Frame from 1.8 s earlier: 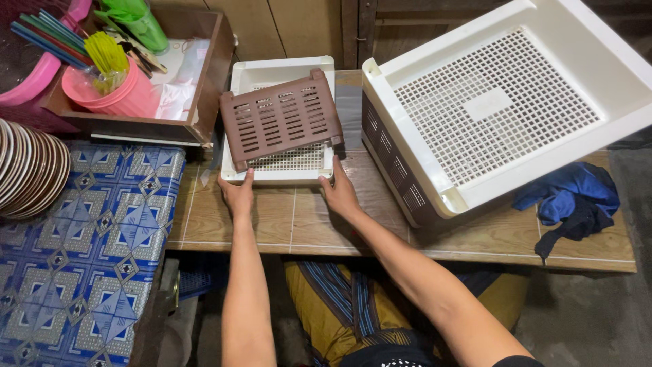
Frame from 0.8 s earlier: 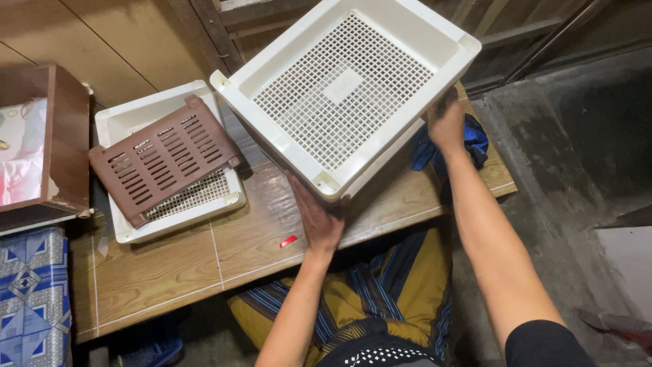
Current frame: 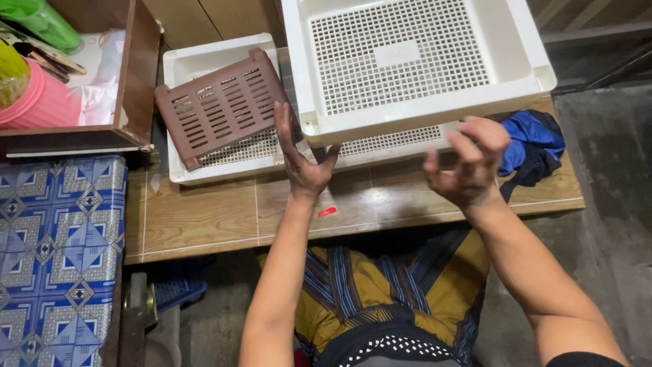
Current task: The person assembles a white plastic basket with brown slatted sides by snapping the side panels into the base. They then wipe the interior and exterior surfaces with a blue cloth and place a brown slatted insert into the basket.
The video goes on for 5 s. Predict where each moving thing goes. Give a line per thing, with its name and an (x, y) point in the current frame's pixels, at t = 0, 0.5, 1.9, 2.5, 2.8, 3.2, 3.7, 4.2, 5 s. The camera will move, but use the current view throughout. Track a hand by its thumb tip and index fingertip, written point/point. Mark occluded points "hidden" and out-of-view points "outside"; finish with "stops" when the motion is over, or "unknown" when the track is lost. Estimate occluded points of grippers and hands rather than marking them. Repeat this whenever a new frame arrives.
white two-tier basket rack with brown sides: (399, 71) (397, 66) (398, 90) (402, 104) (408, 110) (409, 118) (410, 110) (411, 109) (408, 116)
left hand: (343, 143)/(286, 124) (346, 137)/(306, 115) (290, 30)/outside (289, 30)/(291, 22) (276, 47)/(288, 31) (283, 68)/(286, 45) (284, 72)/(283, 44) (286, 68)/(290, 46) (288, 70)/(291, 48)
right hand: (430, 149)/(451, 134) (335, 146)/(314, 100) outside (503, 1)/(474, 25) (506, 4)/(478, 16) (454, 2)/outside (310, 102)/(281, 32) (305, 77)/(296, 31) (301, 81)/(296, 28)

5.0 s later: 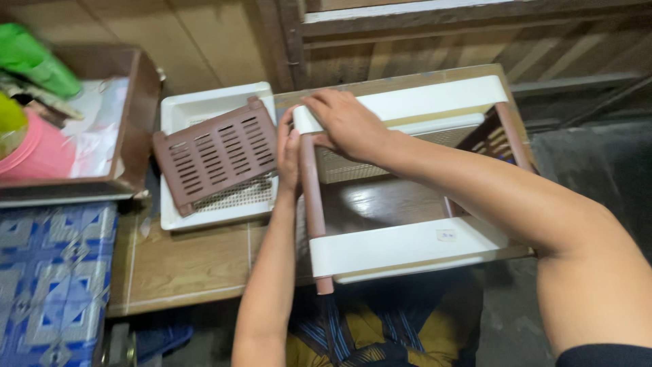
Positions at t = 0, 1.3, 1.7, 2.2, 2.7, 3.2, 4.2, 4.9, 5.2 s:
white two-tier basket rack with brown sides: (413, 178) (402, 173) (403, 173) (399, 172) (399, 175) (372, 176) (409, 142) (408, 129) (417, 125)
left hand: (293, 134)/(296, 110) (444, 133)/(453, 72) (492, 123)/(503, 71) (495, 117)/(501, 72) (498, 126)/(502, 72) (265, 82)/(262, 90) (274, 133)/(300, 114) (305, 156)/(311, 129) (298, 152)/(304, 118)
right hand: (307, 147)/(302, 99) (513, 93)/(487, 77) (515, 99)/(490, 81) (508, 100)/(488, 84) (505, 101)/(483, 86) (467, 140)/(447, 147) (530, 100)/(508, 84) (511, 124)/(503, 96) (491, 188)/(506, 160)

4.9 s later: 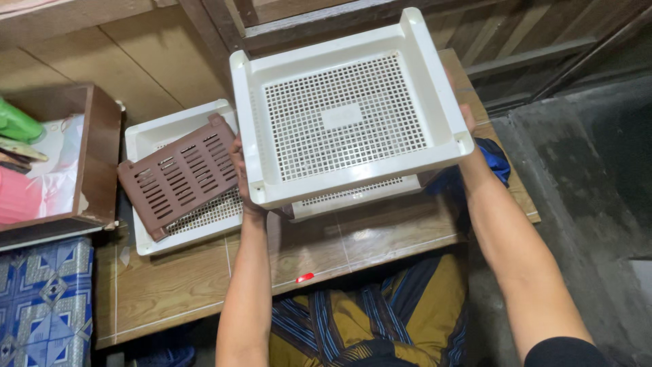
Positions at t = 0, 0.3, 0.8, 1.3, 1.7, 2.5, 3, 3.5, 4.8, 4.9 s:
blue and black cloth: (483, 166) (482, 171) (498, 137) (432, 69) (384, 67) (322, 115) (267, 160) (275, 111) (359, 133) (359, 133)
left hand: (242, 162)/(249, 137) (230, 160)/(238, 128) (273, 156)/(243, 122) (270, 158)/(251, 111) (268, 160)/(246, 114) (259, 143)/(246, 119) (252, 141)/(244, 121) (273, 150)/(245, 121) (252, 183)/(241, 169) (239, 173)/(232, 158)
right hand: (445, 106)/(436, 81) (446, 169)/(455, 140) (508, 149)/(515, 132) (418, 80)/(416, 66) (368, 70)/(372, 67) (349, 133)/(328, 120) (297, 167)/(280, 148) (311, 118)/(283, 101) (432, 52)/(407, 53) (446, 63)/(420, 60)

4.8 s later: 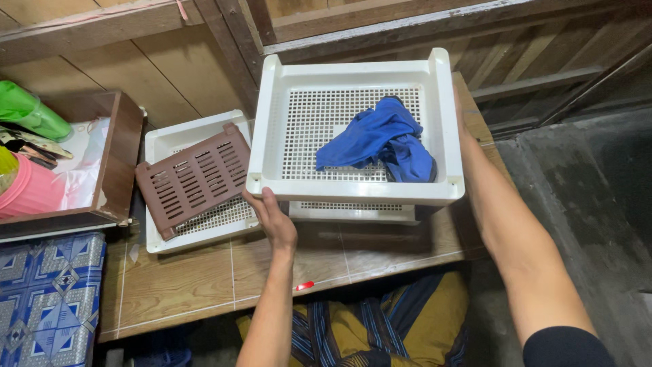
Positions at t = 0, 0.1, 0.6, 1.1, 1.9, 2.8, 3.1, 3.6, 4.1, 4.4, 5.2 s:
white two-tier basket rack with brown sides: (354, 138) (351, 140) (366, 137) (365, 143) (366, 142) (346, 142) (340, 144) (344, 146) (345, 149) (348, 153) (350, 146)
left hand: (263, 191)/(253, 177) (251, 181)/(245, 166) (248, 110)/(245, 99) (268, 181)/(280, 170) (343, 239)/(319, 233) (289, 197)/(248, 192) (270, 185)/(239, 177) (238, 143)/(220, 121) (253, 172)/(235, 155) (258, 168)/(237, 140) (257, 127)/(258, 98)
right hand: (441, 76)/(417, 75) (455, 87)/(430, 82) (480, 157)/(484, 138) (489, 153)/(463, 146) (491, 156)/(464, 150) (400, 41)/(404, 32) (413, 48)/(412, 50) (454, 116)/(463, 115) (460, 131)/(449, 122) (468, 152)/(461, 142) (447, 182)/(457, 165)

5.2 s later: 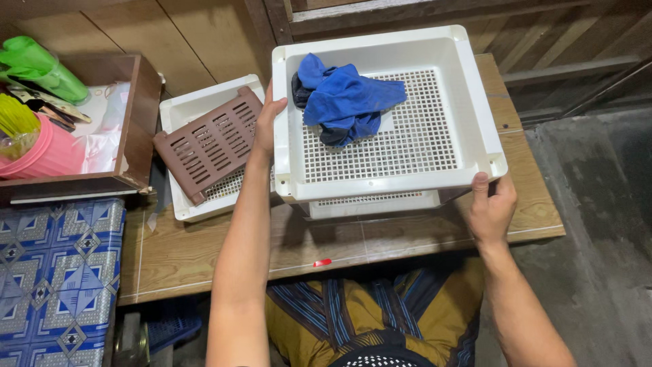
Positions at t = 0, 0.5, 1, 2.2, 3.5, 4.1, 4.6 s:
white two-tier basket rack with brown sides: (379, 127) (378, 122) (381, 123) (378, 124) (376, 125) (374, 116) (380, 109)
blue and black cloth: (341, 100) (332, 97) (313, 173) (456, 30) (467, 195) (466, 188) (466, 188)
left hand: (282, 101)/(284, 70) (279, 109)/(280, 90) (285, 110)/(276, 84) (280, 110)/(272, 83) (281, 168)/(289, 161) (285, 197)/(296, 185) (288, 190)/(291, 178)
right hand: (481, 172)/(490, 155) (325, 124)/(321, 64) (326, 206)/(313, 168) (472, 21)/(475, 8) (460, 193)/(460, 179) (440, 186)/(450, 170) (442, 191)/(457, 180)

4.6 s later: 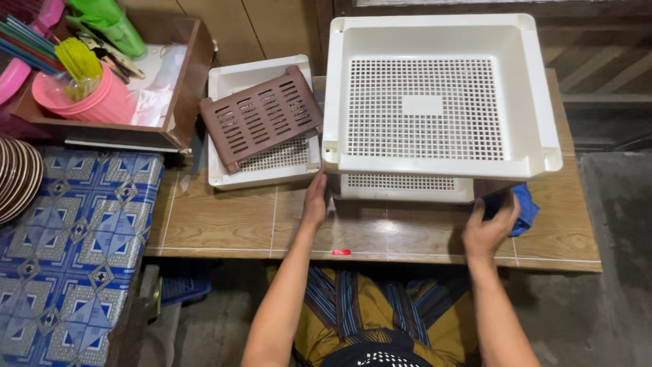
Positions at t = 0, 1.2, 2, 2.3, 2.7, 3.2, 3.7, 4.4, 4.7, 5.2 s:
brown slatted panel: (261, 118) (246, 112) (182, 115) (126, 104) (279, 39) (453, 27) (476, 34) (438, 77) (432, 88) (433, 101)
left hand: (320, 178)/(323, 167) (218, 151)/(194, 140) (139, 150)/(102, 128) (46, 156)/(10, 126) (199, 112)/(183, 83) (381, 107)/(334, 35) outside (341, 37)/(358, 44) (345, 54)/(348, 64) (352, 68)/(340, 76)
right hand: (478, 202)/(496, 194) (293, 118)/(314, 105) (265, 165)/(274, 134) (248, 160)/(253, 121) (366, 103)/(383, 55) (551, 89)/(583, 49) outside (560, 62)/(537, 58) (533, 82)/(539, 64) (530, 88)/(538, 90)

